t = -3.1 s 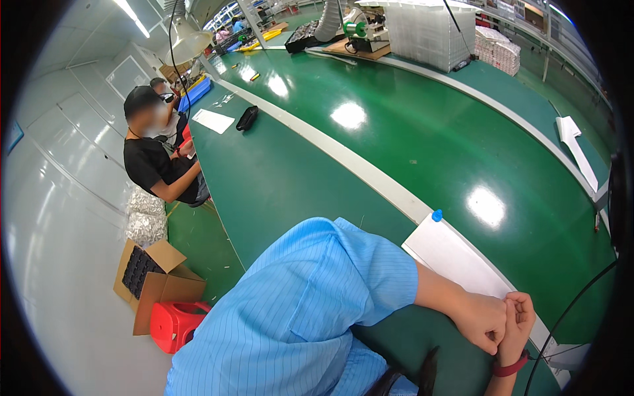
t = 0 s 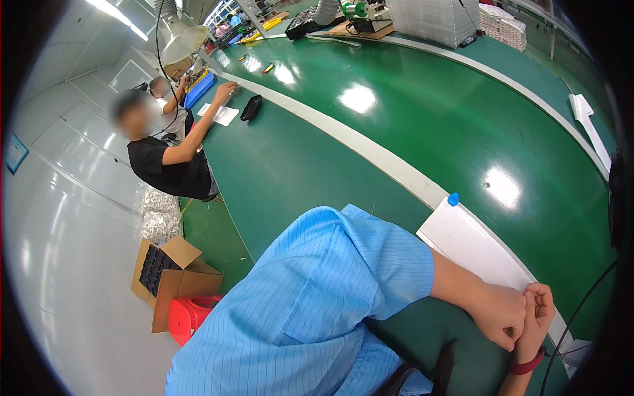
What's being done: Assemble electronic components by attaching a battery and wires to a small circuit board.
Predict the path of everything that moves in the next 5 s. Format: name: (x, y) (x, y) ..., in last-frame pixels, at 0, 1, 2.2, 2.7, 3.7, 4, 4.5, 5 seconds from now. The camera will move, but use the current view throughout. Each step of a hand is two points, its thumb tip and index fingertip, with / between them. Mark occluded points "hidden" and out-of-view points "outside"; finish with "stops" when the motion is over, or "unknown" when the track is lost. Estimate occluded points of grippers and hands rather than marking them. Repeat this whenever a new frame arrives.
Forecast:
right hand: (530, 292)/(529, 290) (529, 292)/(529, 289) (530, 292)/(529, 290) (536, 305)/(532, 297) (515, 287)/(516, 281) stops

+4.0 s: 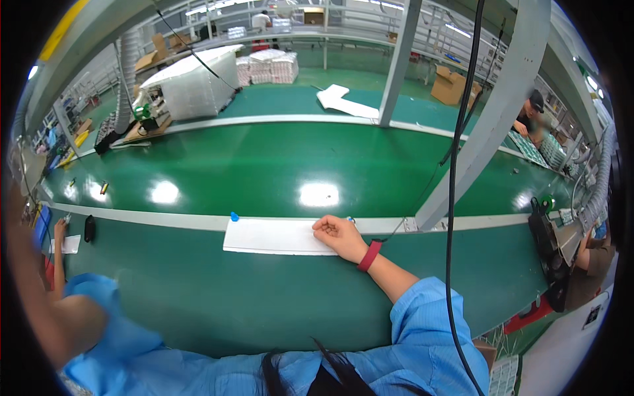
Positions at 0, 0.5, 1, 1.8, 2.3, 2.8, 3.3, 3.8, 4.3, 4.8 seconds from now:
left hand: (21, 232)/(50, 152) (27, 236)/(49, 167) unknown
right hand: (316, 233)/(315, 229) (316, 234)/(315, 231) (348, 260)/(358, 201) unknown

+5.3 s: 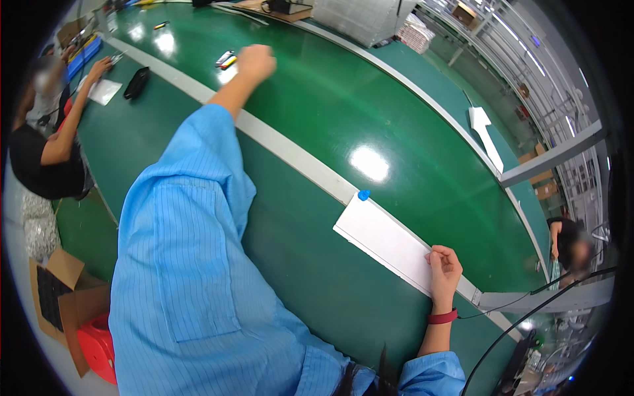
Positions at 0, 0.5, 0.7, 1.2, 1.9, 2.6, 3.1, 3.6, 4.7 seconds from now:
small black circuit board with wired battery: (226, 60) (273, 75) (523, 222) (452, 252) (454, 246) (455, 246) (455, 249) (453, 251) (421, 290)
left hand: (268, 58)/(268, 56) (257, 52)/(249, 42) (380, 91)/(383, 93) (449, 251)/(456, 245) (452, 240)/(454, 243) (452, 239)/(454, 241) (452, 242)/(454, 244) (451, 245)/(454, 245) (435, 277)/(438, 283)
right hand: (435, 253)/(434, 249) (432, 249)/(432, 244) (439, 246)/(437, 239) (458, 265)/(458, 259) (432, 294)/(434, 284) (435, 289)/(437, 273) (437, 286)/(437, 275) (436, 291)/(442, 287) (444, 285)/(452, 276)

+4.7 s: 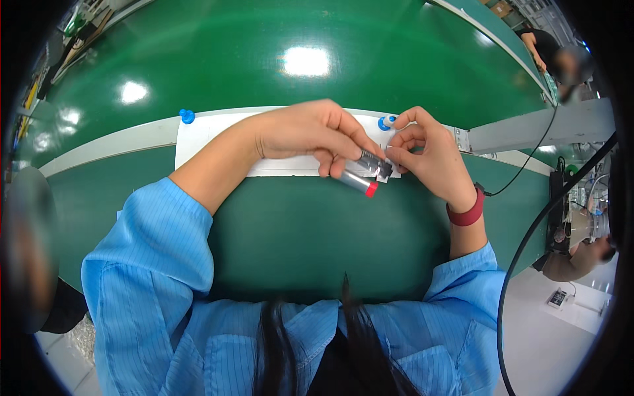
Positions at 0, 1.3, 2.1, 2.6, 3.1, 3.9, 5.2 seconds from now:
small black circuit board with wired battery: (367, 171) (363, 107) (361, 108) (363, 108) (361, 108) (369, 123) (369, 113)
left hand: (356, 151)/(373, 155) (348, 86)/(366, 97) (350, 89)/(366, 98) (350, 90)/(365, 98) (352, 91)/(367, 98) (372, 119)/(373, 128) (371, 105)/(371, 121)
right hand: (395, 150)/(400, 131) (391, 93)/(404, 93) (387, 93)/(402, 92) (389, 94)/(400, 92) (386, 96)/(401, 95) (388, 109)/(394, 94) (383, 110)/(389, 96)

